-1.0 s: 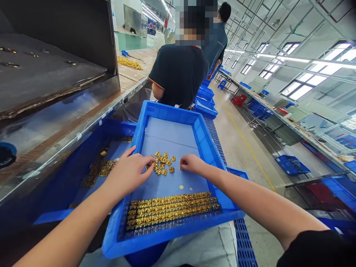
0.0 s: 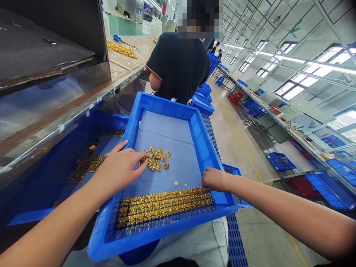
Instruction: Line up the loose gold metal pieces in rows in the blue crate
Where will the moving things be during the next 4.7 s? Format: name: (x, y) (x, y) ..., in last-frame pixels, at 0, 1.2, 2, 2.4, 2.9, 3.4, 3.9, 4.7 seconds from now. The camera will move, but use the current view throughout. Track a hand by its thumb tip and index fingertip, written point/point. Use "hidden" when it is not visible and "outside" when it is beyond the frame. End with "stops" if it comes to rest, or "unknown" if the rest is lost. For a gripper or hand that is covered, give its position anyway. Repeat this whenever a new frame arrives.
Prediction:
small square gold metal piece: (168, 154) (182, 159) hidden hidden hidden hidden hidden hidden
small square gold metal piece: (166, 165) (166, 165) (166, 165) (166, 165) (166, 165) (165, 165) (184, 172) (200, 181)
right hand: (209, 187)/(210, 187) (182, 159)/(180, 159) (206, 183)/(206, 181) (207, 181)/(205, 182) (206, 182)/(205, 184) (164, 171)/(166, 164) (184, 178)/(186, 173) (202, 184)/(202, 183)

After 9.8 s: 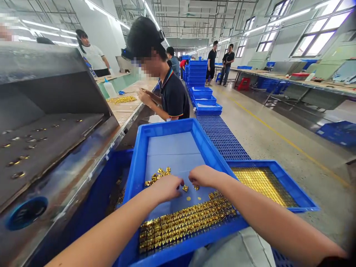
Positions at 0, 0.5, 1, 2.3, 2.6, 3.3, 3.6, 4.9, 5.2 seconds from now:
small square gold metal piece: (185, 188) (192, 192) (198, 196) (200, 199) hidden hidden hidden hidden hidden
left hand: (180, 195)/(183, 187) (192, 196)/(192, 196) (197, 199)/(196, 197) (200, 201)/(200, 202) (199, 203)/(200, 200) (171, 169)/(169, 171) (190, 185)/(189, 190) (196, 200)/(193, 202) (191, 198)/(190, 198)
right hand: (195, 185)/(193, 184) (203, 190)/(202, 194) (201, 182)/(198, 182) (207, 197)/(204, 197) (206, 199)/(205, 198) (195, 187)/(197, 186) (195, 186)/(192, 183) (197, 180)/(195, 180) (197, 180)/(196, 180)

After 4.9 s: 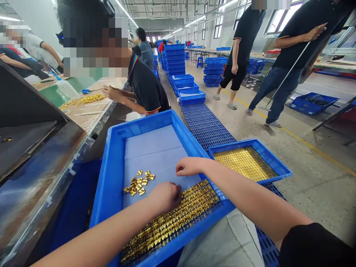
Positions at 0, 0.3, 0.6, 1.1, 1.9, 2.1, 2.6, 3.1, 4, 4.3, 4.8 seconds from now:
small square gold metal piece: hidden hidden hidden hidden (165, 185) (166, 188) (167, 193) hidden hidden hidden hidden
small square gold metal piece: hidden hidden hidden hidden hidden hidden hidden hidden (163, 184) (162, 188) (161, 193)
small square gold metal piece: hidden hidden hidden hidden hidden hidden hidden hidden hidden (143, 185) (153, 200)
left hand: (179, 196)/(176, 198) (173, 196)/(173, 195) (142, 179)/(144, 177) (149, 180)/(145, 179) (150, 183)/(154, 181) (152, 187)/(154, 184) (157, 188)/(156, 187) (165, 205)/(166, 203) (140, 180)/(142, 178) (144, 186)/(143, 184) (147, 197)/(154, 194)
right hand: (178, 176)/(177, 176) (178, 176)/(178, 176) (169, 176)/(163, 175) (158, 178)/(156, 179) (169, 185)/(167, 186) (170, 188)/(169, 188) (171, 191)/(170, 193) (175, 196)/(173, 200) (169, 180)/(164, 182) (164, 186)/(162, 188) (164, 193)/(160, 195)

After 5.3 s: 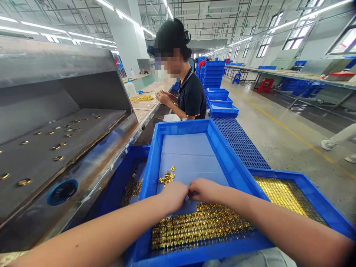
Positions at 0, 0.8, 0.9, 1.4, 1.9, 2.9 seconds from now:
left hand: (183, 203)/(183, 202) (187, 211)/(187, 209) (187, 213)/(188, 210) (166, 185)/(169, 181) (169, 196)/(172, 194) (169, 208)/(171, 207)
right hand: (195, 200)/(192, 200) (196, 206)/(190, 210) (196, 208)/(190, 211) (182, 178)/(177, 178) (175, 182)/(173, 184) (183, 209)/(180, 211)

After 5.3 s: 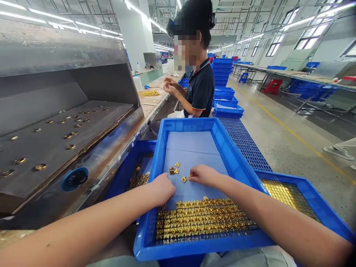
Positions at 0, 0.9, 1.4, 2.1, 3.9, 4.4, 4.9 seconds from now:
right hand: (191, 180)/(192, 179) (173, 206)/(173, 205) (178, 200)/(176, 201) (177, 207)/(175, 207) (189, 172)/(187, 177) (188, 172)/(190, 182) (176, 179)/(174, 180)

